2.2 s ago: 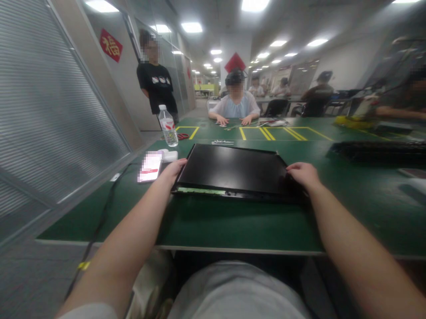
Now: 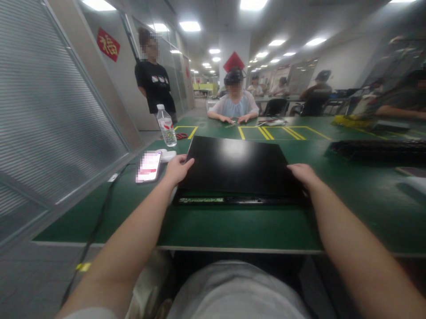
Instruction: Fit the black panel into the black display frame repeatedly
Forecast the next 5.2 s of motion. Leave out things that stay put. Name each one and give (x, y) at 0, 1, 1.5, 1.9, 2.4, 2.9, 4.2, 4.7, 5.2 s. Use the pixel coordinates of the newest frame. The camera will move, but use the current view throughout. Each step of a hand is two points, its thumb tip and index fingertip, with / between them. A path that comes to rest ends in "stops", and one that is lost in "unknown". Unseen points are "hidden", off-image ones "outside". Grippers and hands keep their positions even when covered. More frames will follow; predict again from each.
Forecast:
thin black panel: (238, 164) (273, 144) (319, 148) (320, 157) (322, 159) (314, 149) (235, 162) (231, 164) (232, 164)
left hand: (196, 161)/(193, 162) (188, 161)/(187, 162) (189, 170)/(189, 167) (191, 173)/(191, 170) (191, 173)/(191, 171) (191, 172)/(190, 169) (190, 159)/(186, 157) (187, 163)/(183, 161) (187, 164)/(183, 162)
right hand: (285, 166)/(285, 168) (310, 152)/(310, 147) (337, 150)/(328, 150) (338, 157)/(331, 155) (336, 168)/(338, 166) (328, 153)/(329, 149) (285, 165)/(281, 163) (286, 165)/(285, 160) (288, 160)/(283, 159)

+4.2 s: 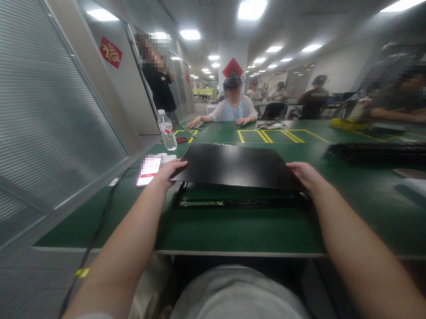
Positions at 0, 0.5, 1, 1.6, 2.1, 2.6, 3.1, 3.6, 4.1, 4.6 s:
left hand: (191, 163)/(187, 160) (187, 167)/(183, 165) (187, 167)/(184, 165) (191, 169)/(186, 167) (194, 170)/(188, 169) (196, 172)/(191, 171) stops

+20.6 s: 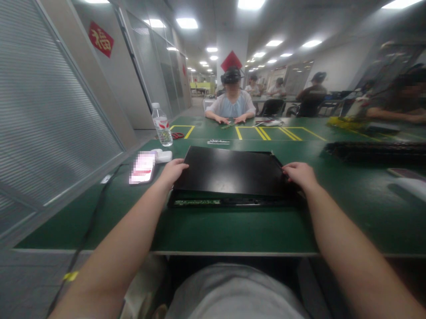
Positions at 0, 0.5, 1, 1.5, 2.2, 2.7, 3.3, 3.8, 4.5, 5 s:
left hand: (190, 167)/(189, 162) (189, 167)/(188, 160) (191, 173)/(189, 169) (192, 176)/(190, 172) (192, 177)/(189, 172) (192, 178)/(189, 172) (191, 178)/(189, 173) (186, 175)/(185, 167) (184, 174)/(184, 173) (188, 173)/(185, 169)

